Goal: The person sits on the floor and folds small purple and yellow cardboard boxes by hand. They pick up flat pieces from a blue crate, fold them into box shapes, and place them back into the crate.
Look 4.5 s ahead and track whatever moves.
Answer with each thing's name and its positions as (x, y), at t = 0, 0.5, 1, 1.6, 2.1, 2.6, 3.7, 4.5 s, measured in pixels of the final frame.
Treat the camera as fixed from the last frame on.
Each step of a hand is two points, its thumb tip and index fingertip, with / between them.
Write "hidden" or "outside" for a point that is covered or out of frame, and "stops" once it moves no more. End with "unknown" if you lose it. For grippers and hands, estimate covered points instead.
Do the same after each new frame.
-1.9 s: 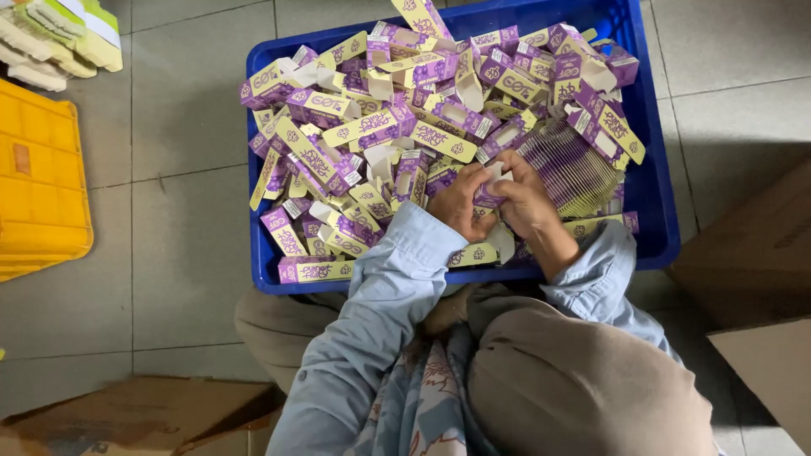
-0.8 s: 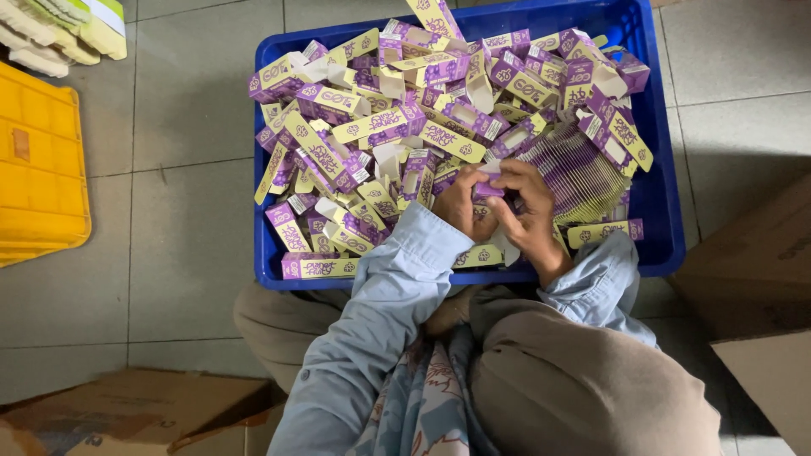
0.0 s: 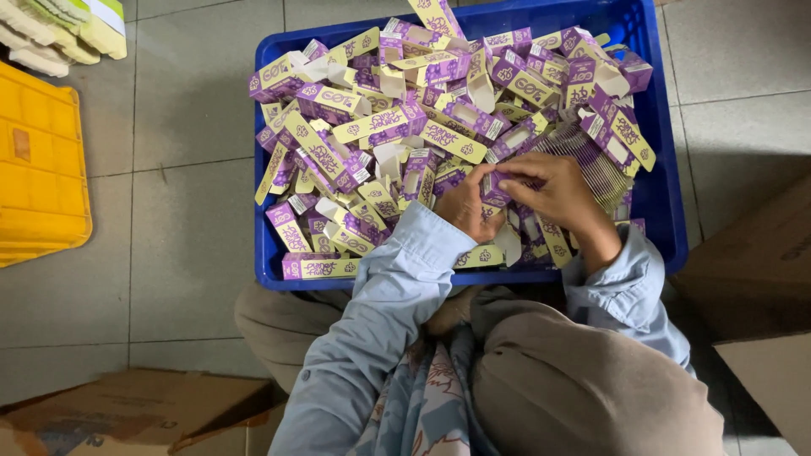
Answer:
purple and yellow cardboard box: (494, 195) (494, 194) (498, 197) (489, 185) (490, 190) (467, 181) (465, 178) (474, 176)
left hand: (498, 213)/(489, 166) (500, 213)/(488, 163) (503, 217)/(496, 167) (500, 203)/(482, 157) (500, 192)/(492, 171) (470, 166)/(451, 146) (447, 152)/(473, 158) (456, 154)/(475, 153)
right hand: (502, 184)/(498, 168) (506, 175)/(497, 173) (509, 181)/(506, 184) (499, 198)/(489, 169) (491, 190)/(493, 182) (485, 194)/(483, 178) (469, 204)/(472, 193) (465, 200)/(471, 188)

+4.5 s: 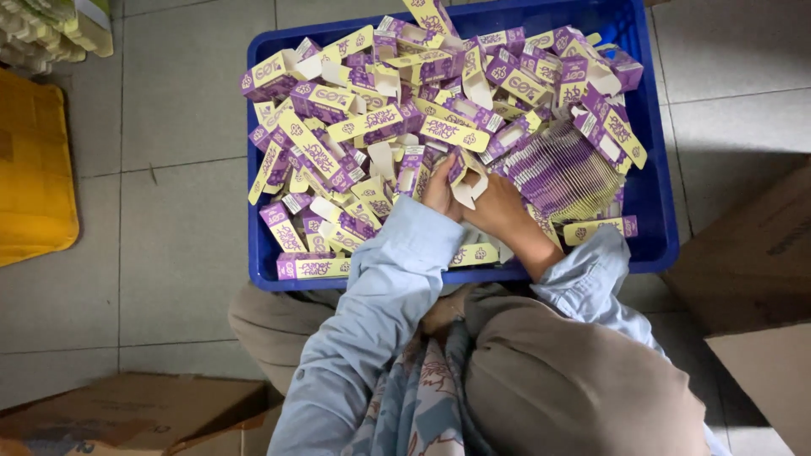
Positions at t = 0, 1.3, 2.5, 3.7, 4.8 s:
purple and yellow cardboard box: (465, 176) (397, 146) hidden hidden hidden
purple and yellow cardboard box: (607, 130) (611, 121) (462, 170) (490, 179) (495, 185)
left hand: (447, 155)/(466, 154) (377, 126)/(289, 95) (494, 170)/(490, 151) (499, 187)/(485, 144) (501, 194)/(484, 152)
right hand: (457, 200)/(463, 188) (603, 162)/(632, 113) (471, 194)/(474, 191) (494, 164)/(502, 144) (497, 165)/(504, 170)

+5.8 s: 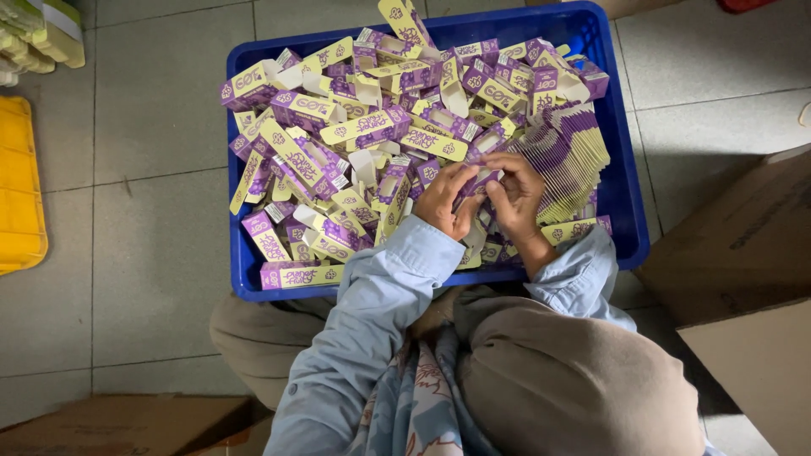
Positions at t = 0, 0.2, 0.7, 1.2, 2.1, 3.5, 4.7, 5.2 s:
right hand: (485, 178)/(486, 164) (485, 178)/(487, 164) (489, 173)/(493, 161) (480, 184)/(505, 156) (474, 200)/(493, 186) (468, 187)/(477, 173) (486, 184)/(490, 181) (486, 190)/(484, 184)

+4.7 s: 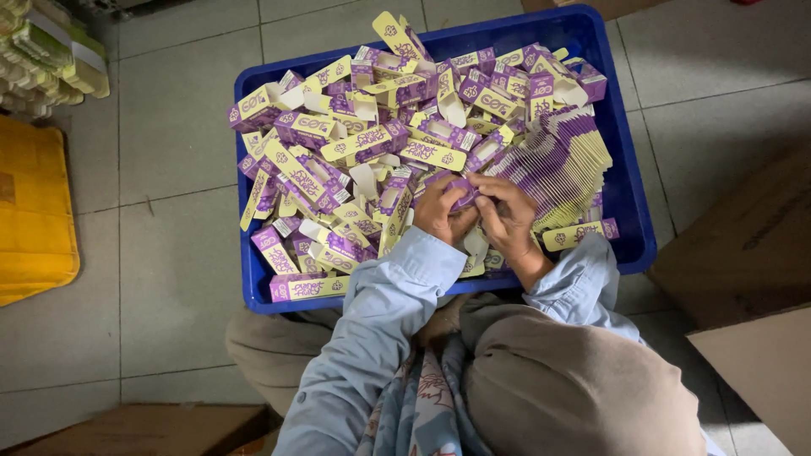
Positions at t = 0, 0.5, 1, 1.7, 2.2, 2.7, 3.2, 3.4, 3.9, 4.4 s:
purple and yellow cardboard box: (460, 195) (461, 198) (463, 198) (464, 199) (463, 202) (462, 210) (466, 209) (467, 210) (461, 204) (471, 199)
left hand: (480, 202)/(466, 191) (477, 206)/(462, 192) (477, 203)/(465, 196) (481, 204)/(469, 196) (479, 211)/(468, 197) (474, 219)/(465, 194) (478, 215)/(470, 193) (475, 211)/(469, 190) (464, 226)/(461, 181) (476, 207)/(470, 179)
right hand: (476, 194)/(479, 191) (475, 200)/(474, 194) (478, 198)/(476, 190) (474, 202)/(481, 204) (477, 203)/(472, 195) (475, 210)/(470, 209) (469, 201)/(473, 173) (467, 203)/(477, 172) (453, 222)/(462, 201) (465, 204)/(477, 194)

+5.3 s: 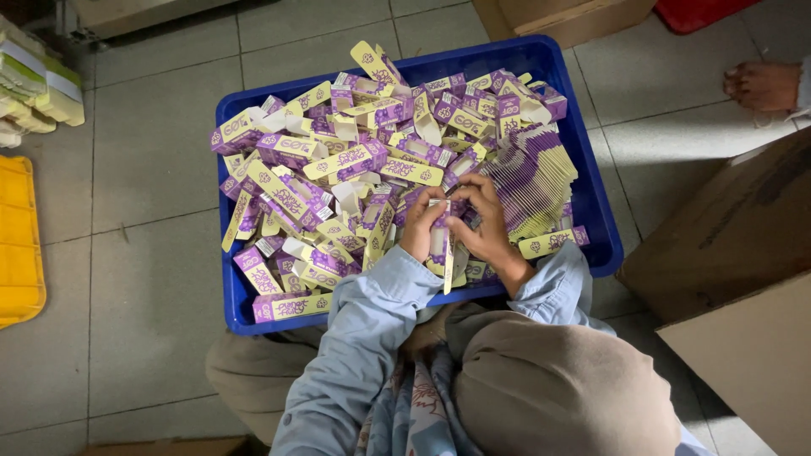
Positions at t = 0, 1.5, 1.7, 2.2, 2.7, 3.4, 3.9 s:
purple and yellow cardboard box: (441, 237) (434, 227) (439, 223) (433, 198) (433, 203) (454, 190) (463, 192)
left hand: (439, 202)/(440, 198) (403, 202)/(429, 206) (425, 199)/(429, 200) (405, 182)/(429, 191) (399, 186)/(424, 191) (458, 211)/(431, 215) (457, 222)/(445, 210)
right hand: (444, 217)/(452, 200) (438, 234)/(440, 204) (443, 224)/(447, 196) (452, 222)/(456, 209) (451, 227)/(455, 216) (474, 207)/(458, 211) (476, 189)/(484, 220)

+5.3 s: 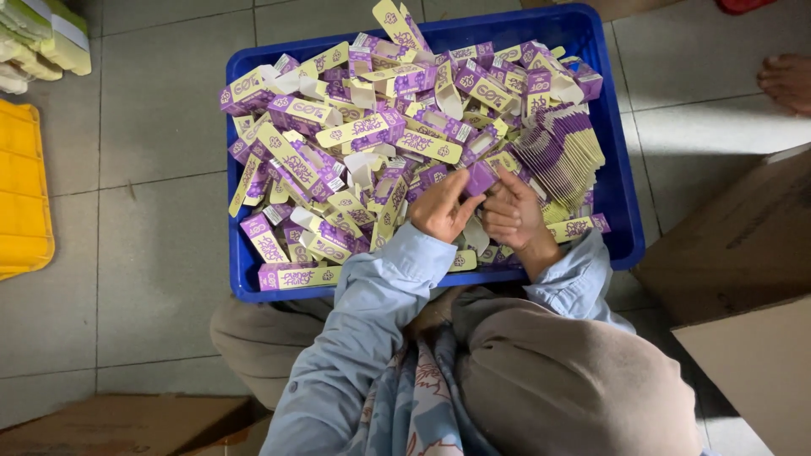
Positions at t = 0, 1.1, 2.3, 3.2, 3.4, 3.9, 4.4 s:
purple and yellow cardboard box: (485, 175) (481, 168) (378, 144) (398, 157) stops
left hand: (483, 194)/(470, 174) (477, 187)/(473, 180) (335, 155)/(266, 136) (283, 241)/(232, 232) (279, 244)/(233, 235) (300, 244)/(261, 237) (285, 237)/(252, 229)
right hand: (502, 166)/(482, 179) (504, 160)/(488, 177) (524, 241)/(506, 209) (579, 234)/(574, 235) (579, 231)/(579, 232) (629, 127)/(629, 111) (567, 138)/(570, 125)

